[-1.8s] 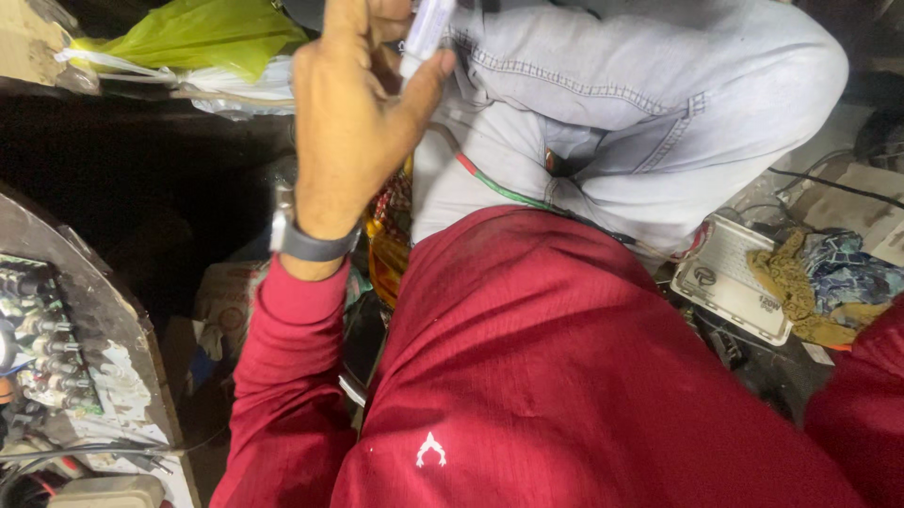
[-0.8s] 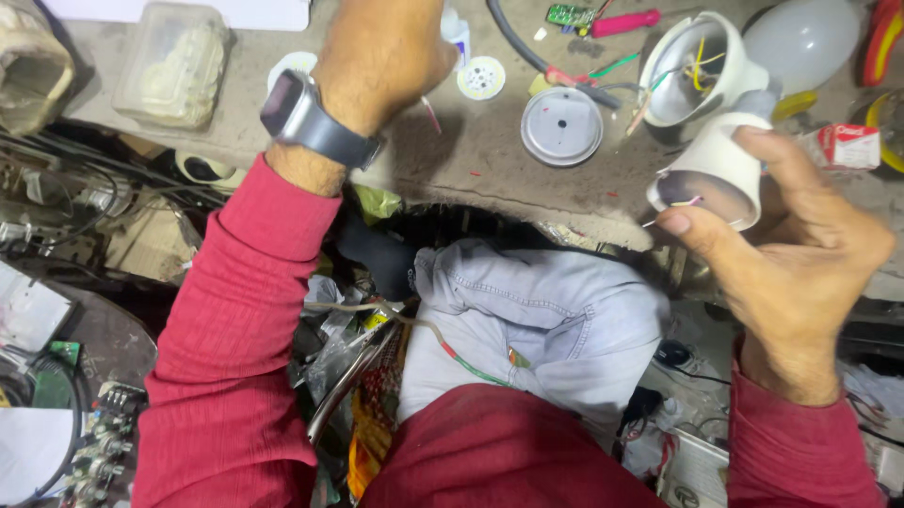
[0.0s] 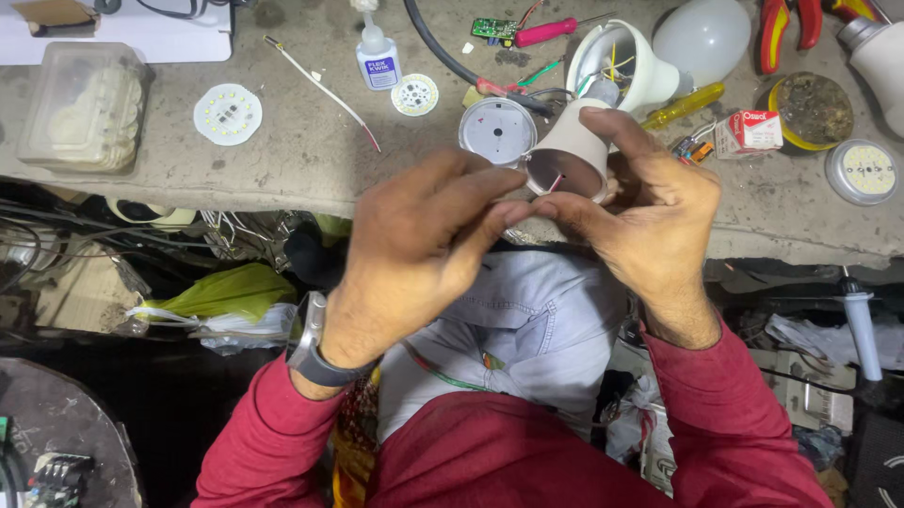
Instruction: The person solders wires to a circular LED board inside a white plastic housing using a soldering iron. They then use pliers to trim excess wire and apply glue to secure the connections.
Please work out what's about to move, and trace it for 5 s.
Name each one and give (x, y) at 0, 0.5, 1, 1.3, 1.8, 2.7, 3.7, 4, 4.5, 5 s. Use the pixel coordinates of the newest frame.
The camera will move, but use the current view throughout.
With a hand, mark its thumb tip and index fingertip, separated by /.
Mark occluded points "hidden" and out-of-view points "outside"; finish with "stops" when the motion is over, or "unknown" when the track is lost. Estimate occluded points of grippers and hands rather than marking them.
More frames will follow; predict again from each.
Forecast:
small glue bottle with blue label: (377, 59) (377, 59) (377, 59) (377, 59) (389, 66) (402, 62) (372, 41) (401, 72) (403, 78) (391, 75)
white bulb housing with metal plate and pink wire: (573, 155) (574, 172) (561, 161) (543, 171) stops
small white glue nozzle cover: (364, 4) (364, 4) (364, 4) (364, 4) (378, 8) (399, 13) (380, 13) (404, 42) outside (458, 36)
left hand: (512, 208)/(510, 179) (406, 179)/(393, 187) (358, 115)/(313, 64) (412, 56)/outside (421, 69)/(393, 58) (428, 80)/(404, 71) (385, 55)/(397, 58) (404, 78)/(423, 106) (408, 93)/(428, 101) (403, 89)/(419, 86)
right hand: (550, 202)/(591, 123) (552, 216)/(571, 144) (557, 196)/(561, 128) (583, 148)/(601, 75) (390, 29)/(401, 9) (421, 34)/(427, 18) (403, 48)/(406, 15) (437, 60)/(438, 35) outside (474, 33)/(513, 33)

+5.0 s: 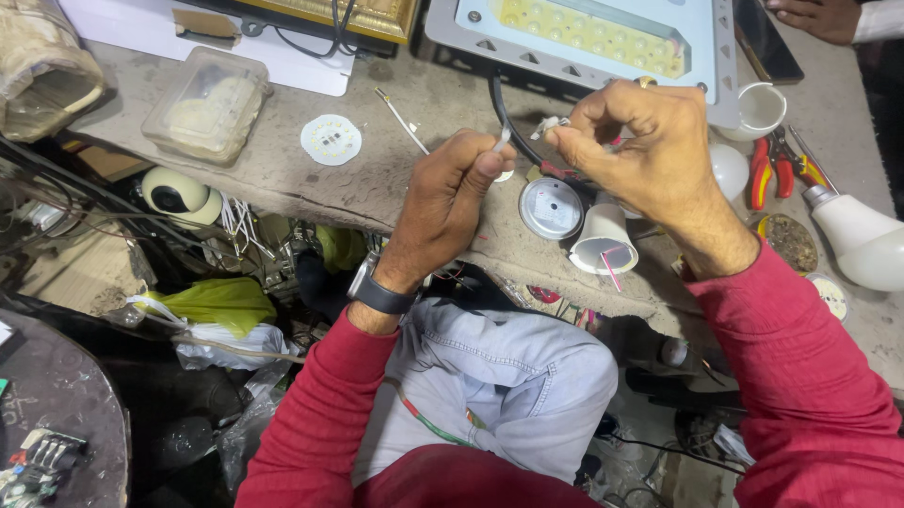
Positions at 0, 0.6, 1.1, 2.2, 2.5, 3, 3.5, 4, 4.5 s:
small glue bottle with blue label: (500, 144) (491, 144) (468, 172) (466, 174) (463, 164) (475, 157) (483, 168) (495, 166) (508, 164)
small white glue nozzle cover: (545, 127) (560, 134) (516, 148) (515, 154) (486, 108) (470, 77) stops
left hand: (499, 156)/(505, 156) (490, 154)/(498, 154) (514, 167)/(501, 159) (510, 163)/(493, 160) (505, 155)/(488, 155) (503, 155)/(490, 150) (495, 176)/(496, 159) (512, 173)/(508, 159) (525, 174)/(513, 158)
right hand: (556, 128)/(587, 135) (581, 134)/(631, 84) (535, 157)/(574, 99) (520, 140)/(524, 94) (523, 64)/(516, 22) (517, 113)/(545, 96) (507, 137)/(526, 100) (521, 149)/(542, 142) (553, 125)/(562, 117)

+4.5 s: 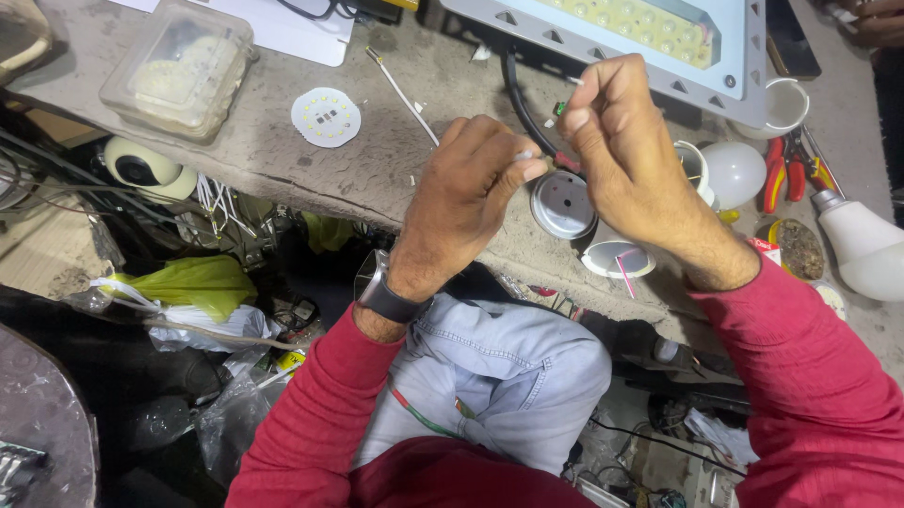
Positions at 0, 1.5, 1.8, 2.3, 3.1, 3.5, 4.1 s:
small glue bottle with blue label: (523, 155) (456, 133) (461, 122) (439, 97) (475, 112) stops
left hand: (541, 168)/(528, 149) (492, 146)/(483, 153) (492, 78)/(480, 85) (464, 118)/(453, 74) (632, 310)/(648, 284) (616, 327)/(610, 306) (591, 307)/(597, 290)
right hand: (574, 114)/(583, 106) (756, 264)/(740, 275) (734, 275)/(744, 280) (707, 278)/(737, 256) (663, 328)/(704, 289) (633, 336)/(671, 292) (664, 340)/(683, 283)

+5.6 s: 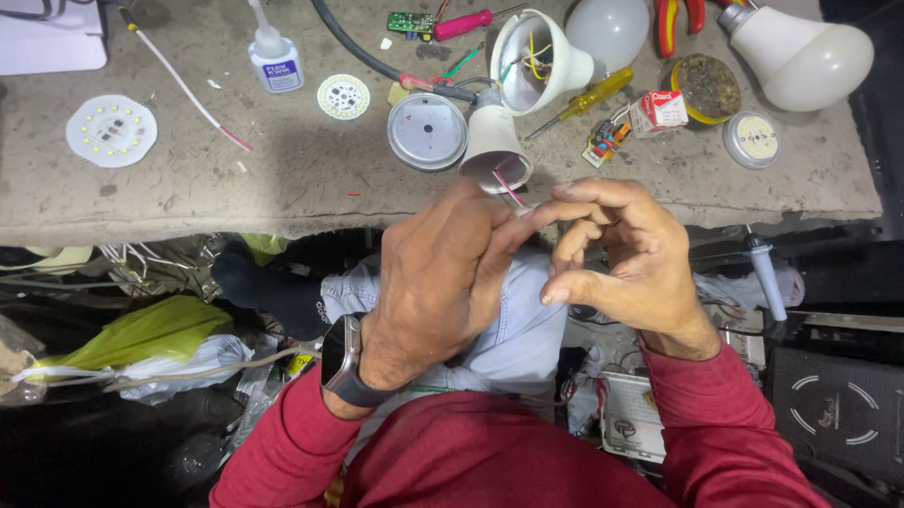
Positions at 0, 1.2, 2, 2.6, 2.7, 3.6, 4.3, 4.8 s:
small glue bottle with blue label: (275, 62) (275, 62) (275, 62) (275, 62) (275, 62) (275, 62) (293, 61) (430, 266)
white bulb housing with metal plate and pink wire: (494, 148) (494, 148) (494, 148) (494, 148) (494, 148) (309, 282) (338, 269) (380, 281)
left hand: (515, 234)/(515, 218) (505, 253)/(501, 224) (184, 339)/(151, 338) (347, 264)/(321, 246) (407, 243)/(383, 206) (293, 273)/(292, 210) (319, 271)/(319, 220) (371, 279)/(369, 237)
right hand: (548, 293)/(569, 191) (514, 328)/(508, 210) (544, 255)/(550, 237) (551, 95)/(558, 78) (548, 130)/(553, 110) (361, 272)/(339, 226) (293, 88)/(307, 53) (434, 276)/(421, 236)

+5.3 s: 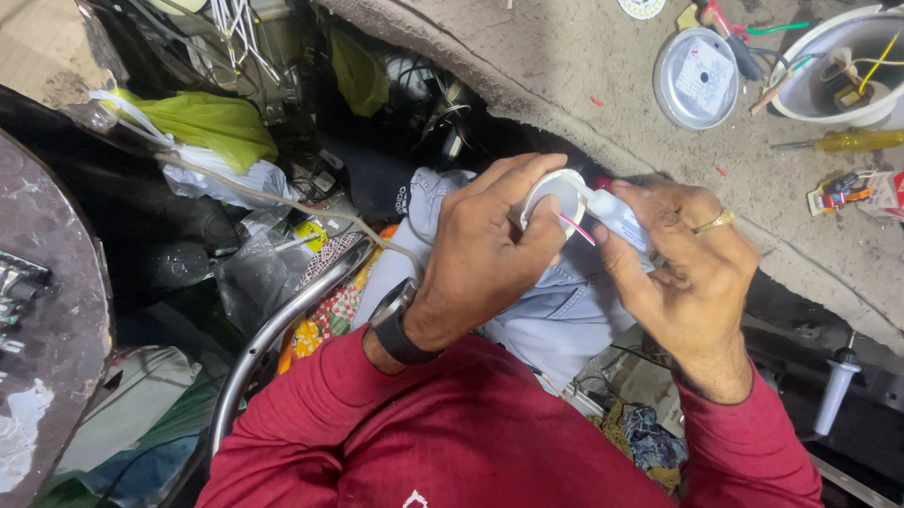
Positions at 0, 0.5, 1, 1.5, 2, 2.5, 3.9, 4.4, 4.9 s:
small glue bottle with blue label: (619, 220) (628, 215) (626, 211) (623, 213) (626, 210) (622, 209) (660, 219) (633, 229) (622, 232)
white bulb housing with metal plate and pink wire: (555, 206) (558, 210) (558, 210) (555, 212) (556, 212) (556, 210) (551, 207) (536, 206) (532, 191)
left hand: (554, 204)/(561, 156) (555, 210)/(565, 164) (556, 210)/(566, 168) (554, 211)/(566, 171) (553, 208)/(563, 167) (554, 208)/(566, 168) (549, 204)/(562, 167) (535, 204)/(539, 170) (525, 202)/(530, 148)
right hand: (606, 233)/(620, 188) (627, 233)/(634, 181) (629, 235)/(629, 184) (630, 240)/(629, 182) (638, 237)/(631, 180) (637, 235)/(630, 180) (645, 234)/(665, 187) (617, 239)/(643, 203) (600, 245)/(640, 220)

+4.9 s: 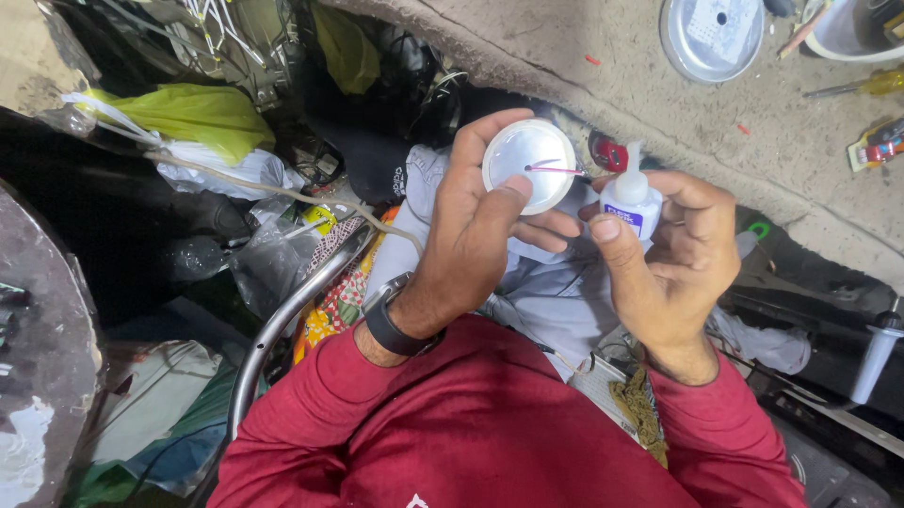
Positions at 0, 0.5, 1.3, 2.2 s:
small glue bottle with blue label: (630, 206) (652, 213) (649, 208) (657, 206)
white bulb housing with metal plate and pink wire: (528, 167) (529, 172) (553, 179) (557, 178)
left hand: (521, 180)/(525, 119) (533, 185)/(534, 133) (557, 193)/(562, 140) (563, 196)/(569, 140)
right hand: (606, 221)/(651, 190) (627, 219)/(666, 196) (651, 216)/(654, 189) (687, 213)/(664, 188)

